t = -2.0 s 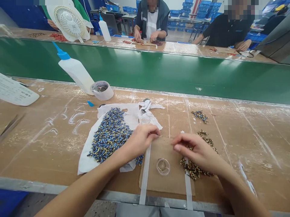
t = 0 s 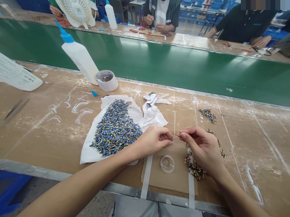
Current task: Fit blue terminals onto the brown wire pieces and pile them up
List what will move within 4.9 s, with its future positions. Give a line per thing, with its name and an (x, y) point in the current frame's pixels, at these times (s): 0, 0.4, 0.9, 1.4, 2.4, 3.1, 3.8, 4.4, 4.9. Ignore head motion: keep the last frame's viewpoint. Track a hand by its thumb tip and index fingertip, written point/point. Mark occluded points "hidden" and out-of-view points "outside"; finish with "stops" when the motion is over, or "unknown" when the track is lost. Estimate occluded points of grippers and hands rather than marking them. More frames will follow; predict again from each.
blue terminal: (171, 142) (171, 142) (171, 143) (171, 141) (171, 141) (172, 135) (173, 134) (171, 139) (172, 138)
thin wooden applicator stick: (177, 136) (176, 138) (177, 138) (168, 160) stops
small brown wire piece: hidden hidden hidden hidden hidden (182, 133) (177, 133) (174, 138) (174, 137)
left hand: (172, 143)/(174, 143) (172, 144)/(173, 144) (171, 143)/(173, 145) (170, 143)/(173, 145) (170, 142)/(171, 143) (171, 138)/(175, 139) (173, 136)/(173, 138) (168, 138)/(167, 143) (168, 139)/(169, 142)
right hand: (182, 135)/(181, 136) (181, 138)/(179, 139) (184, 138)/(182, 139) (178, 155)/(172, 149) (197, 133)/(197, 138) (184, 134)/(181, 132) (178, 136)/(177, 136) (175, 140)/(177, 145) (176, 139)/(176, 143)

